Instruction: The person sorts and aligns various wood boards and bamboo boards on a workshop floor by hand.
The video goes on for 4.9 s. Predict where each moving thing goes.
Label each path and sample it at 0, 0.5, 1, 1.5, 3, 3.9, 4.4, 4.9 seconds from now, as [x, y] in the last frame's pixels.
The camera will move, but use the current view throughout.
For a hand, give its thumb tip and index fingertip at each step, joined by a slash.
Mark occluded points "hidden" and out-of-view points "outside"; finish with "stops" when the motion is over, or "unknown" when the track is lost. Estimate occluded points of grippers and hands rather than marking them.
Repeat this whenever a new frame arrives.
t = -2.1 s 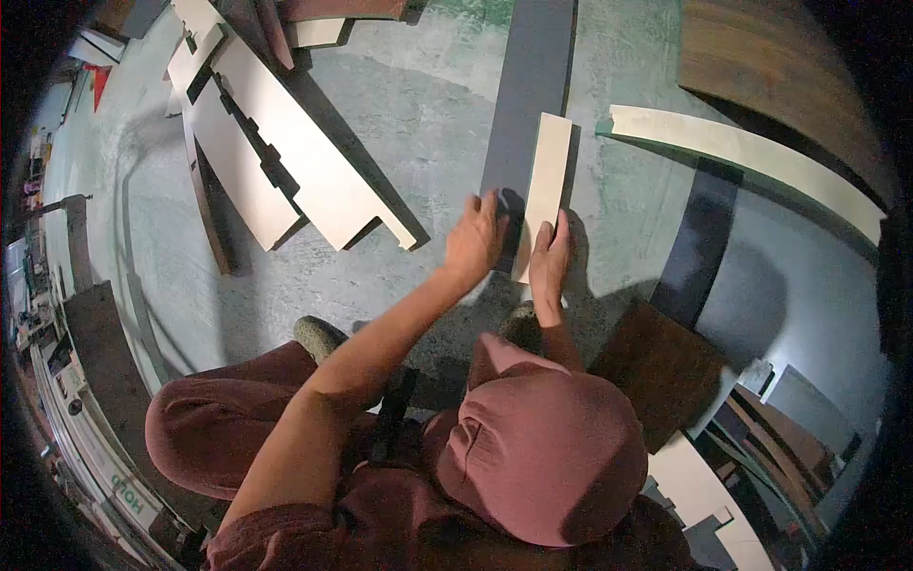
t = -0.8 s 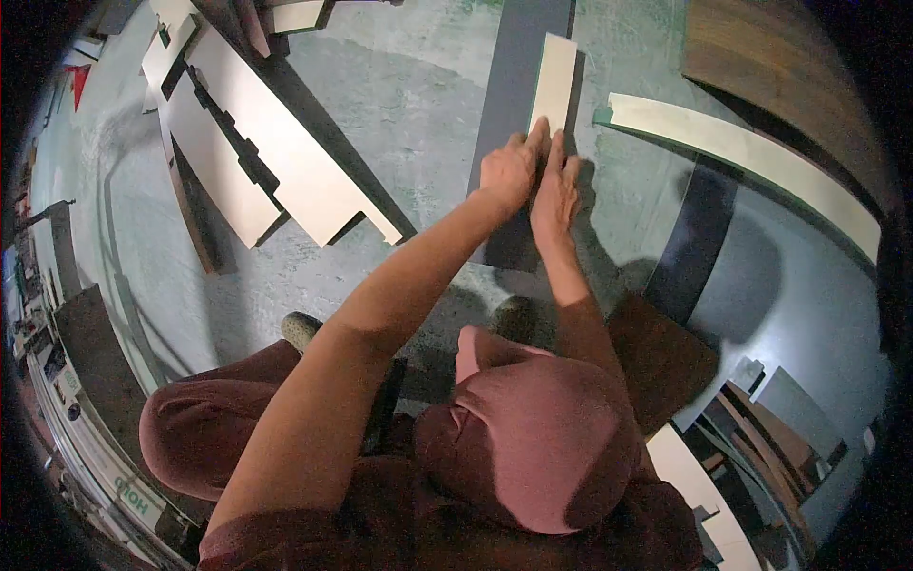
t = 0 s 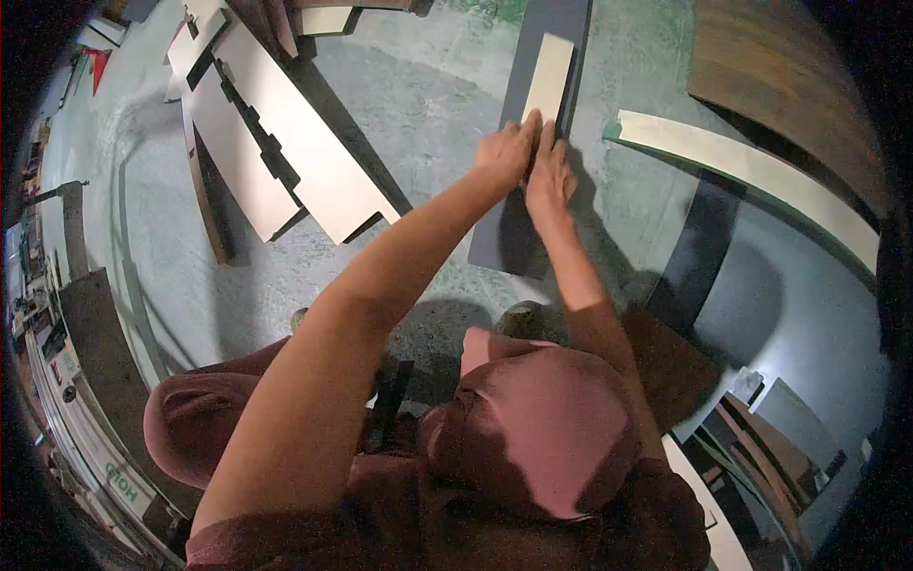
short cream block with green underside: [544, 100] [502, 166] [514, 150] [545, 22] outside [545, 170] [581, 12] [571, 33]
left hand: [527, 150]/[534, 113] [482, 231]/[490, 187] [495, 215]/[504, 168] [537, 61]/[539, 35] [553, 27]/[555, 8] [510, 229]/[531, 189] [564, 48]/[572, 23] [551, 68]/[559, 46]
right hand: [539, 159]/[554, 128] [506, 232]/[515, 196] [520, 218]/[529, 179] [551, 64]/[560, 42] [570, 35]/[577, 16] [538, 228]/[554, 198] [582, 51]/[591, 32] [566, 72]/[579, 54]

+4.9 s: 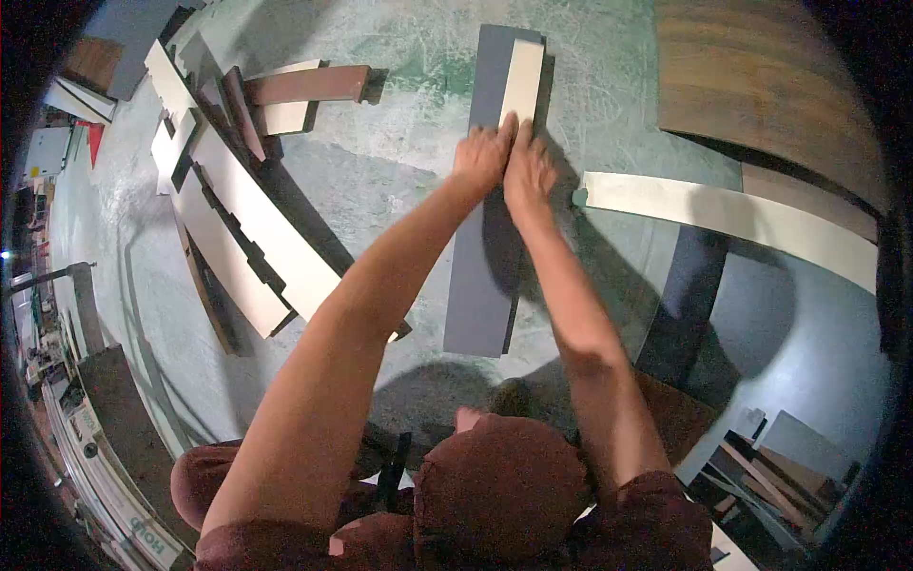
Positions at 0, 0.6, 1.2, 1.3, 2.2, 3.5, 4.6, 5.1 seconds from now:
short cream block with green underside: [519, 100] [474, 306] [508, 100] [509, 80] [465, 307] [491, 49] [472, 258] [498, 114]
left hand: [504, 144]/[509, 116] [456, 366]/[467, 332] [498, 155]/[504, 119] [502, 128]/[507, 96] [449, 369]/[457, 334] [481, 90]/[485, 64] [454, 323]/[466, 285] [477, 164]/[494, 129]
right hand: [519, 146]/[531, 122] [481, 365]/[487, 330] [519, 149]/[525, 121] [521, 122]/[525, 97] [469, 353]/[481, 325] [494, 83]/[507, 57] [478, 318]/[487, 279] [503, 159]/[511, 124]

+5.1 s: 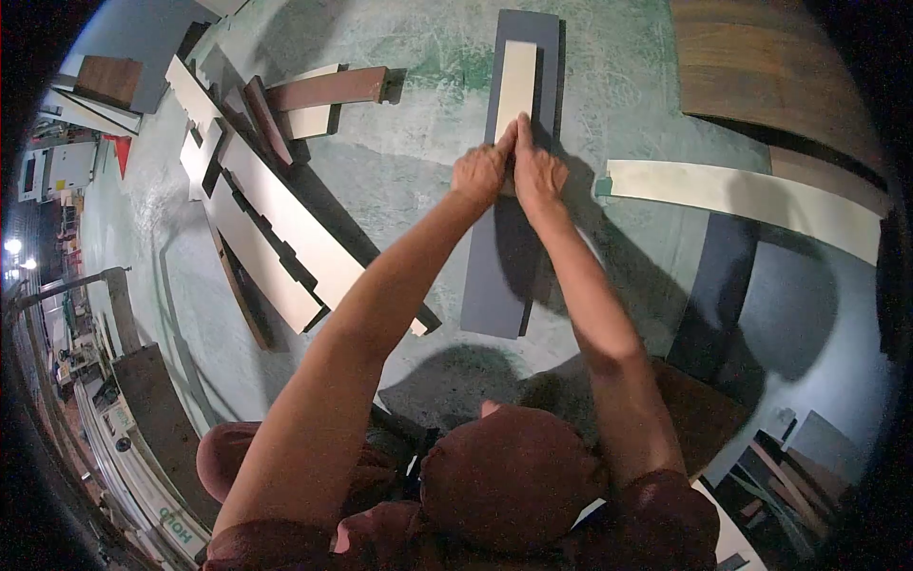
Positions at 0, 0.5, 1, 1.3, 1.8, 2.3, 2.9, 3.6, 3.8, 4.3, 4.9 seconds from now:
short cream block with green underside: [515, 106] [522, 37] [506, 131] [501, 248] [521, 182] [536, 53] [538, 45] [464, 229] [460, 232] [431, 240] [348, 204]
dark gray plank: [511, 171] [511, 171] [511, 171] [511, 171] [511, 171] [511, 171] [511, 171] [511, 171] [511, 171] [511, 171] [497, 154]
left hand: [498, 157]/[513, 121] [509, 78]/[519, 47] [486, 192]/[498, 149] [482, 312]/[493, 274] [506, 247]/[515, 205] [529, 101]/[536, 65] [525, 90]/[536, 63] [462, 290]/[454, 255] [469, 293]/[445, 253] [457, 281]/[413, 252] [373, 234]/[356, 227]
right hand: [524, 150]/[530, 115] [524, 70]/[535, 46] [509, 181]/[521, 145] [502, 302]/[516, 268] [522, 234]/[534, 202] [549, 90]/[555, 66] [542, 91]/[551, 59] [475, 288]/[474, 248] [485, 266]/[495, 237] [516, 237]/[532, 194] [455, 238]/[505, 211]

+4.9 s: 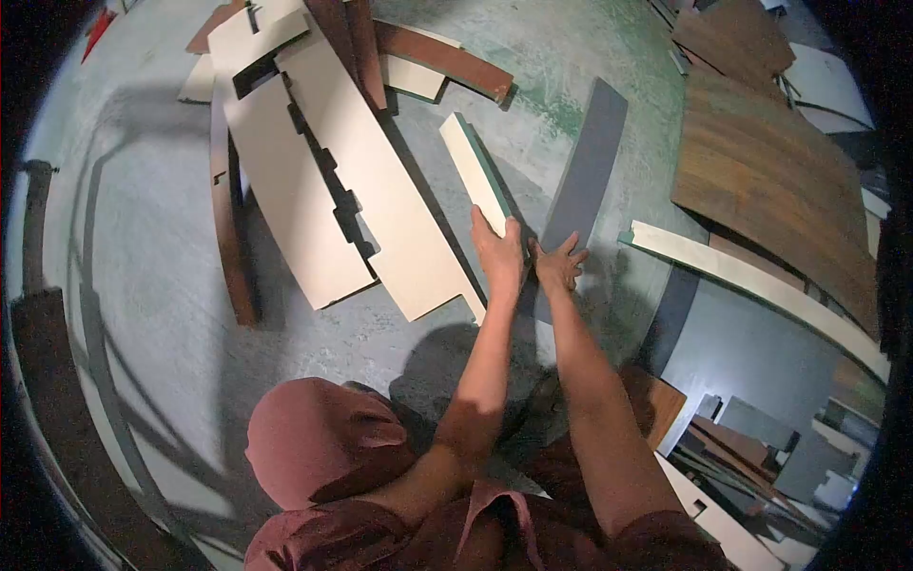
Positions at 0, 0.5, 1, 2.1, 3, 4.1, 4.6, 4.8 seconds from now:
short cream block with green underside: [482, 183] [501, 180] [495, 174] [623, 269] [585, 288] [626, 132] [572, 278] [571, 299]
dark gray plank: [582, 193] [603, 209] [599, 220] [584, 206] stops
left hand: [510, 220]/[473, 207] [528, 219]/[493, 204] [523, 222]/[486, 203] [611, 324]/[604, 288] [554, 339]/[567, 311] [607, 157]/[616, 139] [558, 336]/[576, 307] [543, 348]/[560, 319]
right hand: [534, 244]/[579, 235] [587, 262]/[593, 257] [591, 274]/[600, 272] [628, 274]/[636, 257] [578, 316]/[594, 292] [616, 143]/[626, 132] [570, 324]/[578, 292] [553, 346]/[570, 316]

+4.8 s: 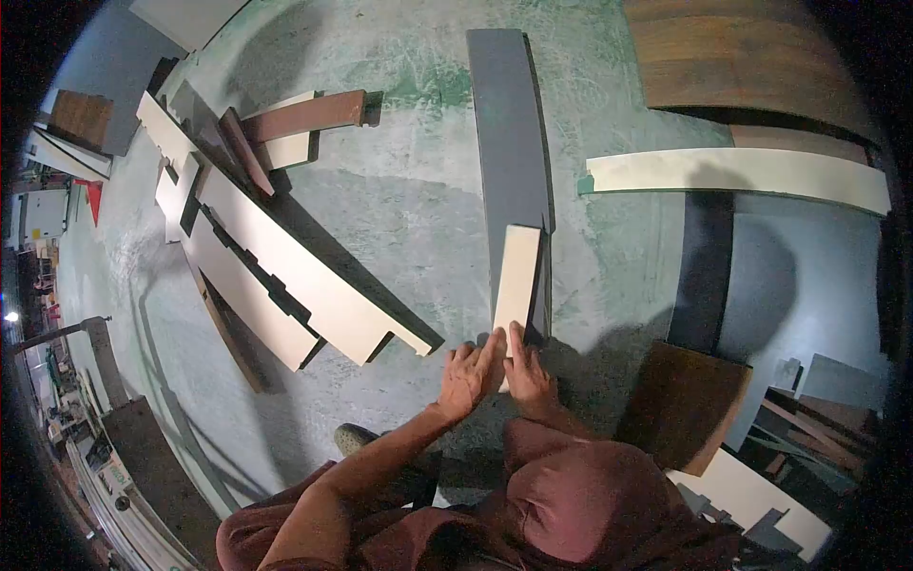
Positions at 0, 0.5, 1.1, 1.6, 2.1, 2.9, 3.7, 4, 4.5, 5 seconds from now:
short cream block with green underside: [514, 300] [504, 208] [500, 69] [504, 82] [487, 240] [406, 292] [394, 275] [433, 275] [487, 298] [478, 303]
dark gray plank: [514, 171] [514, 171] [514, 171] [514, 171] [519, 178] [509, 173] [662, 384] [655, 335] stops
left hand: [493, 367]/[498, 330] [496, 277]/[496, 236] [497, 116]/[496, 90] [495, 135]/[496, 108] [495, 268]/[467, 237] [416, 312]/[370, 291] [414, 292]/[380, 281] [449, 295]/[406, 279] [504, 320]/[448, 293] [494, 344]/[432, 295]
right hand: [505, 363]/[515, 322] [510, 263]/[515, 227] [510, 103]/[508, 81] [514, 119]/[512, 94] [492, 313]/[494, 277] [485, 202]/[535, 163] [629, 450]/[664, 417] [627, 422]/[662, 385] [541, 383]/[553, 334] [484, 377]/[485, 339]

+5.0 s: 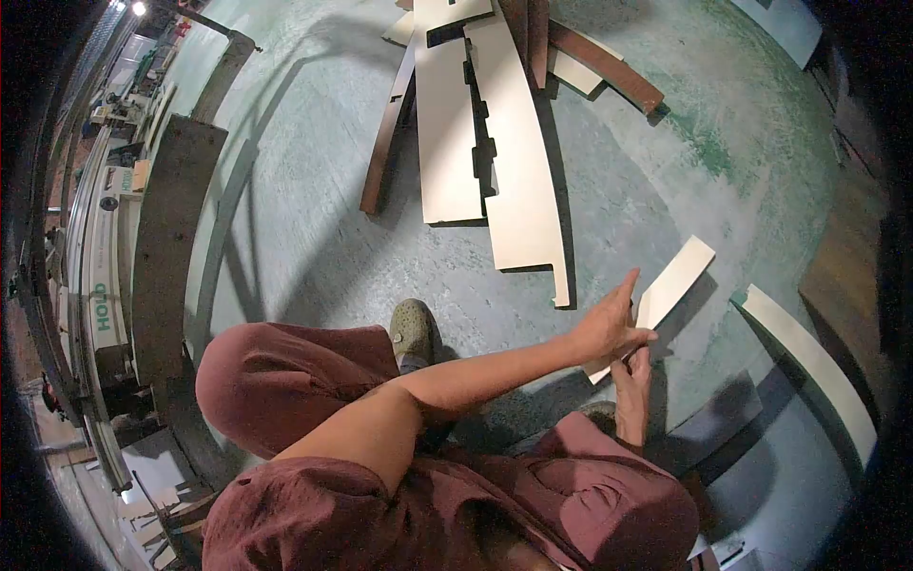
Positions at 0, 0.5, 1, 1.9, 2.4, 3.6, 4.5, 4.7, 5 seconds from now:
short cream block with green underside: [659, 304] [611, 325] [627, 323] [698, 355] [691, 351] [666, 320] [720, 251] [727, 242] [695, 271]
wide notched cream board with side arm: [445, 121] [445, 115] [443, 116] [675, 194] [697, 235] stops
left hand: [651, 339]/[634, 270] [413, 138]/[402, 149] [410, 135]/[419, 157] [644, 195]/[621, 213] [667, 242]/[644, 255] [629, 351]/[649, 313] [694, 283]/[708, 246] [702, 269]/[715, 234] [664, 302]/[680, 267]
right hand: [613, 358]/[628, 333] [609, 377]/[610, 356] [621, 382]/[624, 358] [669, 405]/[676, 381] [663, 399]/[667, 377] [635, 363]/[666, 343] [704, 300]/[723, 275] [715, 288]/[732, 262] [673, 321]/[698, 296]

